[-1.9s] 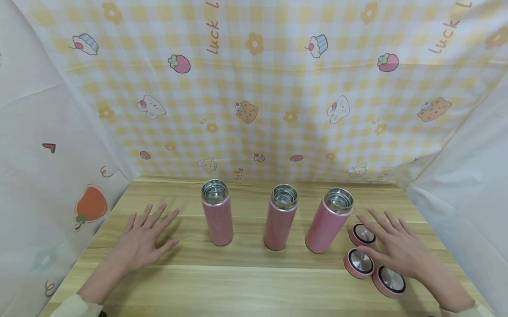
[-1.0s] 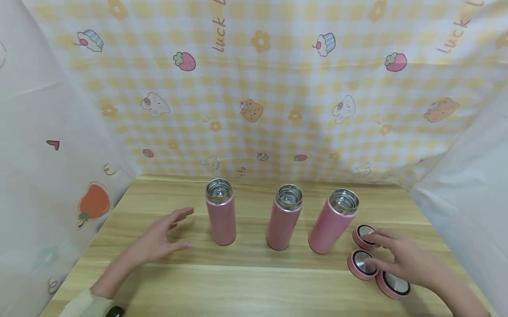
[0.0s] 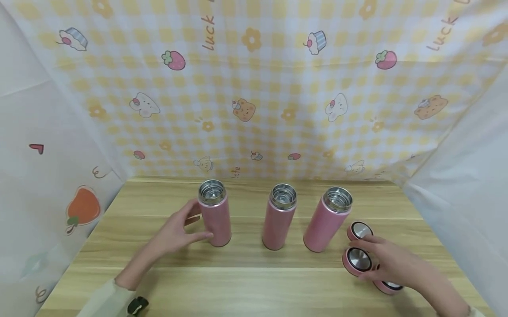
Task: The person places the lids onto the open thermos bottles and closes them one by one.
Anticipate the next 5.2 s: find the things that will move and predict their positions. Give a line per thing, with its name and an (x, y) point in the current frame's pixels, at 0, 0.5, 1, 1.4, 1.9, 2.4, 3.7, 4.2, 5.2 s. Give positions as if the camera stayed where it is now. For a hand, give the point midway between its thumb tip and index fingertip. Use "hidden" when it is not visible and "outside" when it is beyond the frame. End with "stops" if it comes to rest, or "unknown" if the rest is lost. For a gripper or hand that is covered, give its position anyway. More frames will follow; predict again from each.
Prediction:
pink thermos lid with steel top: (357, 261) (357, 261) (357, 262) (357, 265) (351, 274) (342, 282) (320, 275) (310, 274) (291, 272)
right hand: (352, 265) (351, 268) (350, 268) (349, 271) (344, 279) (333, 287) (315, 283) (304, 281) (283, 277)

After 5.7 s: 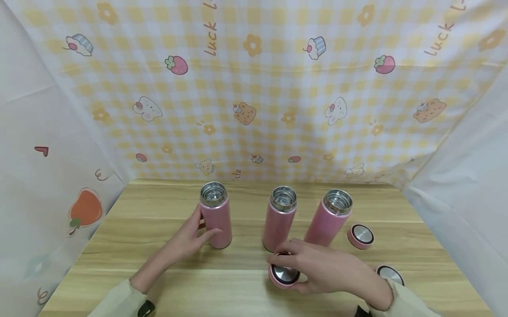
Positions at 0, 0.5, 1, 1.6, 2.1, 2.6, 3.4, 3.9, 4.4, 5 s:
pink thermos lid with steel top: (284, 272) (277, 270) (272, 266) (264, 258) (257, 250) (253, 239) (240, 221) (230, 208) (223, 198) (213, 186)
right hand: (276, 278) (269, 277) (264, 273) (256, 268) (249, 260) (243, 246) (228, 228) (220, 214) (213, 204) (204, 195)

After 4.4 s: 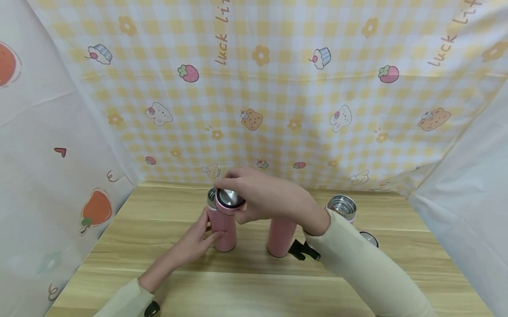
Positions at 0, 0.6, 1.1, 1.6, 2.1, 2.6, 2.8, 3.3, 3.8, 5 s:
pink thermos lid with steel top: (230, 199) (221, 188) (218, 189) (217, 193) stops
right hand: (221, 205) (212, 196) (209, 194) (211, 200) (211, 201) (211, 202) (211, 203) (211, 203) (211, 203) (215, 201)

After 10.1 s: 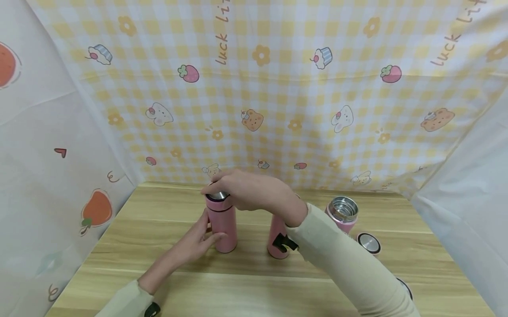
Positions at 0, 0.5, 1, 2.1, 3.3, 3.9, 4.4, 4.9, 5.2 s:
right hand: (211, 198) (214, 195) (212, 196) (210, 205) (207, 202) (207, 203) (208, 204) stops

